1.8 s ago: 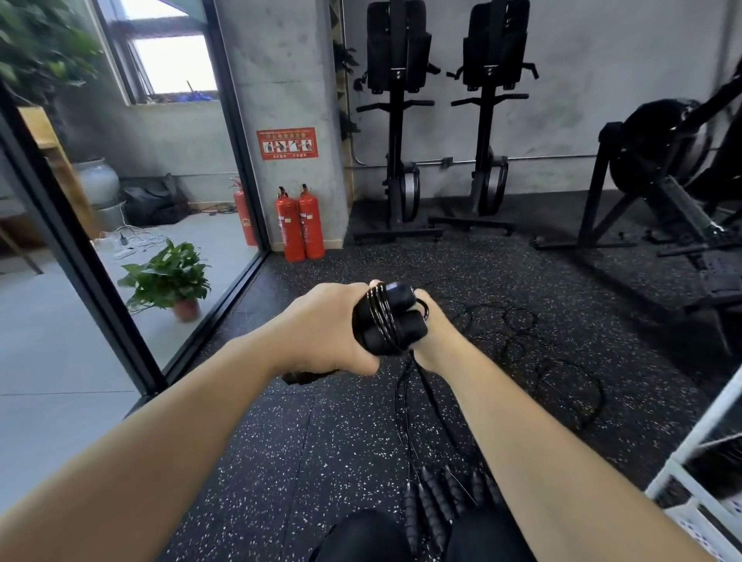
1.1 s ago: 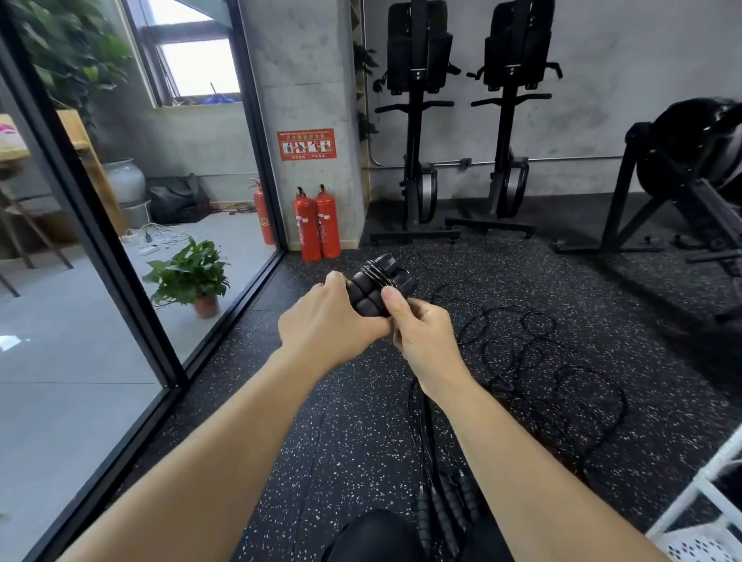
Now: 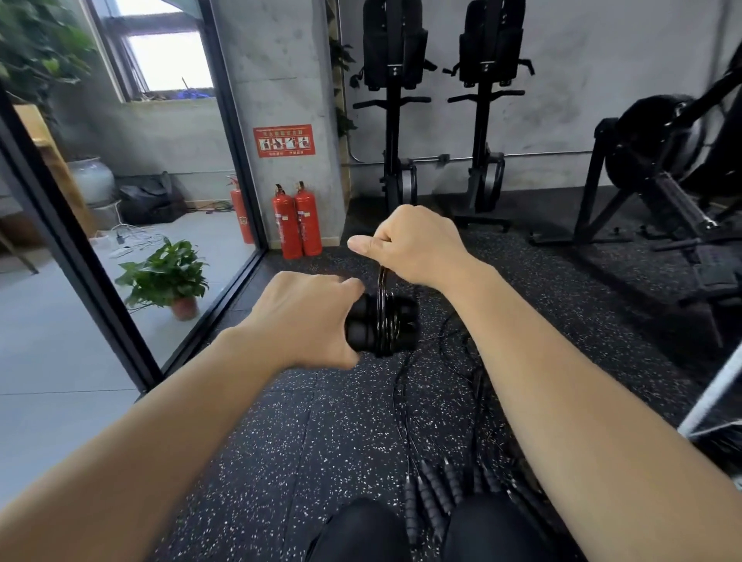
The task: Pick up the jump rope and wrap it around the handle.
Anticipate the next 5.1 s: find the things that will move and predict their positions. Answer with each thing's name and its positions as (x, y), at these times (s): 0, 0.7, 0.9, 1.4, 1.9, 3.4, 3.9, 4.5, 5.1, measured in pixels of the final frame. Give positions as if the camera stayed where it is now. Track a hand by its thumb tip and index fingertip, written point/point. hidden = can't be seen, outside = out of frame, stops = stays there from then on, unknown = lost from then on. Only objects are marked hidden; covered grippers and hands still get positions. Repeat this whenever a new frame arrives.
black jump rope with foam handles: (373, 323) (390, 340) (388, 324) (316, 278) (313, 288) (402, 314) (344, 284) (359, 307) (402, 341)
left hand: (359, 346)/(349, 304) (370, 365)/(365, 331) (376, 370)/(370, 332) (319, 313)/(307, 304) (324, 320)/(299, 313) (400, 358)/(385, 334) (355, 312)/(339, 310) (361, 329)/(335, 309) (376, 366)/(362, 326)
right hand: (346, 232)/(401, 254) (367, 282)/(392, 310) (389, 295)/(377, 301) (375, 322)/(380, 361) (331, 274)/(359, 304) (411, 332)/(419, 326) (389, 310)/(392, 345) (358, 253)/(391, 285) (363, 257)/(421, 266)

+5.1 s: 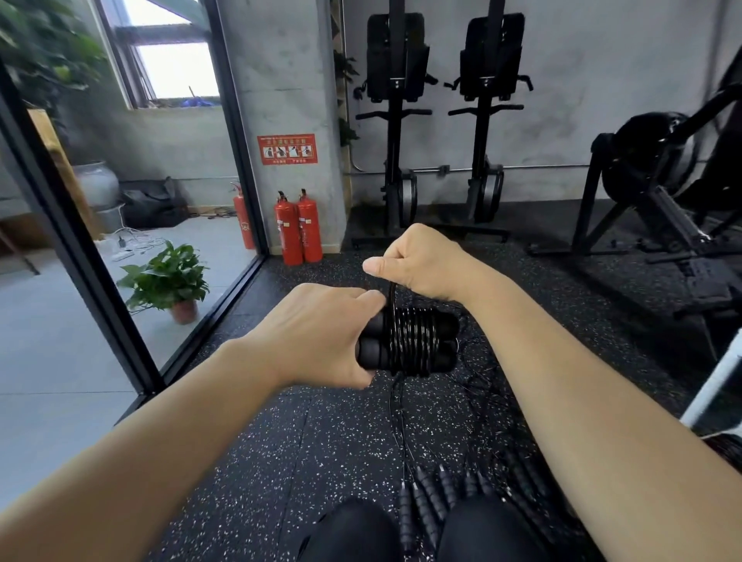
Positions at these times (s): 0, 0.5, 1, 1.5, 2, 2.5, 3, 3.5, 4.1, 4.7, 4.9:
black jump rope with foam handles: (398, 341) (409, 348) (410, 336) (320, 276) (323, 289) (400, 333) (408, 346) (424, 345) (431, 362) (407, 287) (371, 278)
left hand: (372, 364)/(359, 325) (380, 372)/(387, 325) (395, 371)/(410, 312) (326, 319)/(314, 292) (326, 321)/(301, 319) (375, 360)/(366, 324) (371, 361)/(364, 326) (385, 372)/(376, 330) (383, 387)/(415, 321) (402, 324)/(384, 294) (364, 309)/(343, 302)
right hand: (362, 260)/(417, 268) (370, 299)/(389, 320) (412, 333)/(416, 344) (371, 327)/(379, 361) (329, 289)/(372, 318) (326, 240)/(392, 259) (337, 258)/(400, 274) (364, 286)/(410, 292) (371, 309)/(408, 325) (405, 310)/(414, 344) (371, 348)/(386, 367)

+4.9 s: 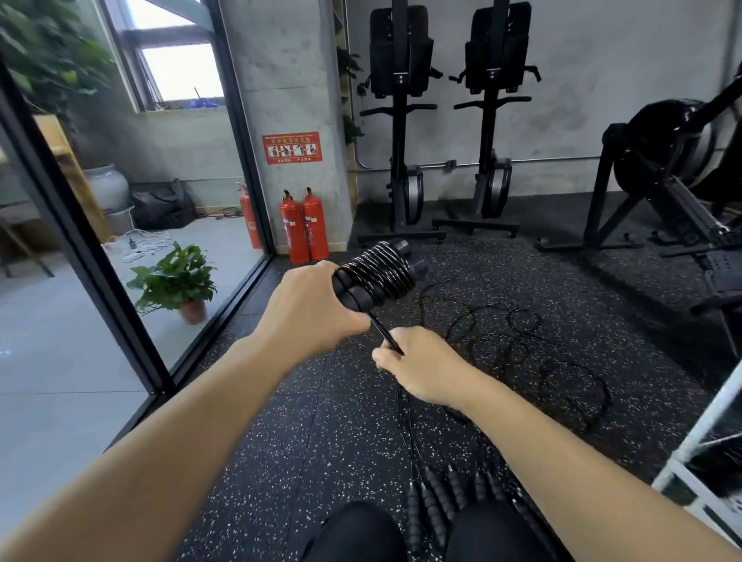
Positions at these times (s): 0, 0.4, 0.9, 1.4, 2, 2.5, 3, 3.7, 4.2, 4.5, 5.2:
black jump rope with foam handles: (371, 278) (345, 283) (387, 348) (400, 350) (358, 275) (354, 291) (377, 312) (375, 326) (371, 328) stops
left hand: (364, 311)/(342, 303) (337, 312)/(313, 301) (360, 353)/(354, 326) (347, 381)/(382, 289) (349, 316)/(367, 307) (351, 305)/(379, 316) (380, 323)/(392, 328) (377, 337)/(384, 347) (374, 341)/(382, 350) stops
right hand: (372, 350)/(388, 369) (377, 339)/(393, 351) (354, 303)/(379, 313) (369, 304)/(405, 313) (381, 320)/(398, 342) (402, 307)/(405, 331) (396, 326)/(398, 327) (370, 338)/(383, 334) (369, 342)/(377, 322) (367, 342)/(374, 323) (369, 346)/(371, 333)

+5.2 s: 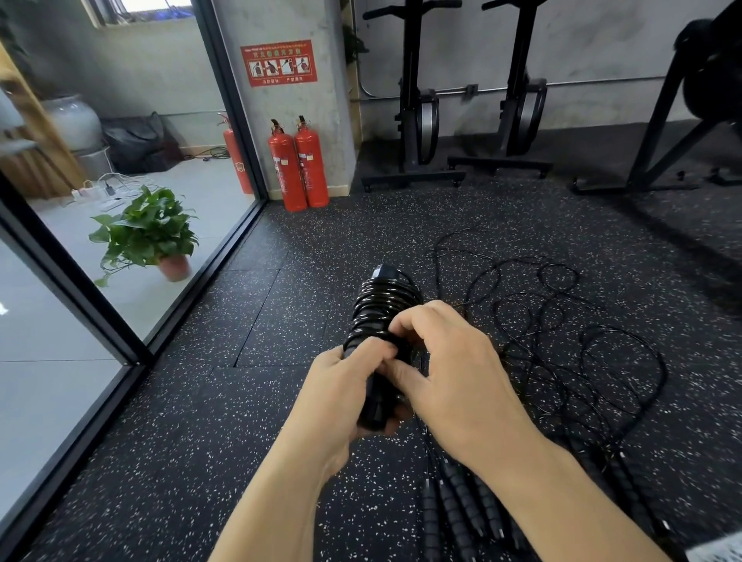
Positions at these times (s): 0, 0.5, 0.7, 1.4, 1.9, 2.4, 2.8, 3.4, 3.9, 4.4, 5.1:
black jump rope with foam handles: (380, 328) (386, 325) (386, 329) (401, 333) (410, 324) (404, 320) (403, 328) (427, 334) (450, 324) (441, 323) (438, 322)
left hand: (394, 347)/(402, 361) (399, 347)/(411, 367) (402, 349)/(413, 369) (412, 360)/(422, 374) (412, 333)/(432, 356) (413, 335)/(428, 356) (408, 342)/(418, 360) (430, 352)/(435, 369) (448, 333)/(479, 368) (449, 336)/(462, 356) (440, 334)/(451, 347)
right hand: (380, 355)/(383, 331) (382, 353)/(396, 343) (385, 356)/(400, 346) (417, 358)/(414, 352) (415, 343)/(423, 338) (408, 346)/(417, 333) (421, 334)/(406, 327) (438, 336)/(437, 346) (473, 320)/(486, 312) (462, 312)/(476, 323) (449, 322)/(460, 350)

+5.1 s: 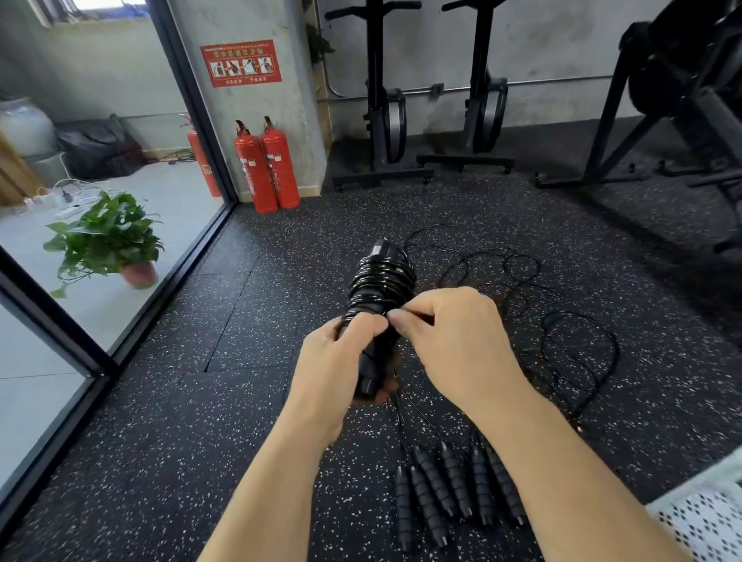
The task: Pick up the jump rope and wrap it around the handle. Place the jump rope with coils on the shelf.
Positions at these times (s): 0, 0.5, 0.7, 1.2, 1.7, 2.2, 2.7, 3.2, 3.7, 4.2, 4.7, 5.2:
black jump rope with foam handles: (379, 307) (385, 298) (385, 294) (344, 301) (377, 312) (421, 328) (593, 375) outside outside outside outside outside
left hand: (381, 319)/(392, 330) (394, 308)/(408, 325) (391, 306)/(409, 323) (349, 295)/(378, 314) (375, 297)/(414, 328) (423, 329)/(416, 332) (582, 352)/(570, 353) outside outside outside outside outside
right hand: (388, 306)/(401, 333) (404, 289)/(405, 303) (413, 280)/(410, 294) (403, 270)/(399, 289) (391, 309)/(398, 324) (433, 326)/(428, 324) (609, 377)/(628, 370) outside outside outside outside outside

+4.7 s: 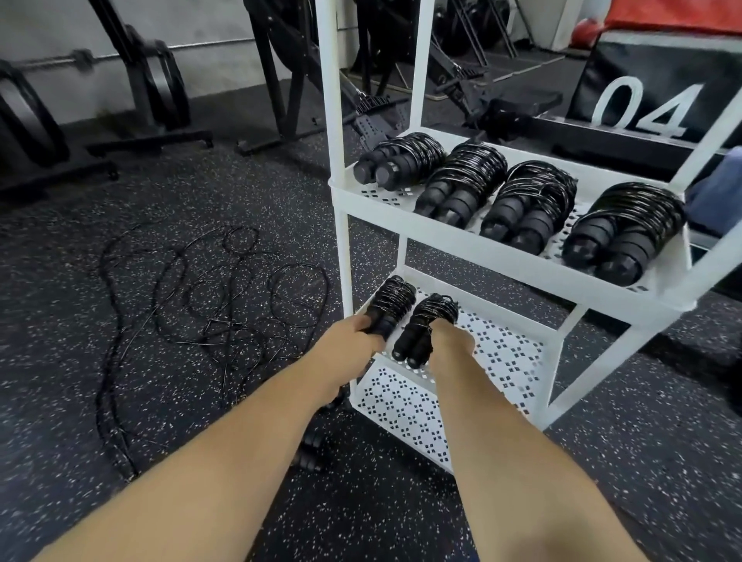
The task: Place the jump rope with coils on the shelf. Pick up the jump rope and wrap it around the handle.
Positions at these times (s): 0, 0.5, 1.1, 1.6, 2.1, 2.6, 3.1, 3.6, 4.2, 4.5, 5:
black jump rope with foam handles: (153, 557) (153, 557) (153, 557) (153, 557) (153, 557) (153, 557) (168, 540) (147, 540) outside outside outside
left hand: (382, 342)/(373, 317) (375, 339)/(366, 315) (298, 357)/(286, 318) (1, 445)/outside (69, 460)/(63, 447) (161, 499)/(129, 517) (181, 528)/(117, 514) (178, 538)/(116, 519) outside outside outside
right hand: (433, 329)/(437, 334) (426, 320)/(431, 340) (340, 325)/(335, 328) (133, 392)/(123, 403) (130, 409)/(126, 412) (151, 437)/(145, 444) (157, 450)/(151, 456) (160, 457)/(153, 462) (139, 439)/(136, 445) (66, 450)/(59, 460) outside

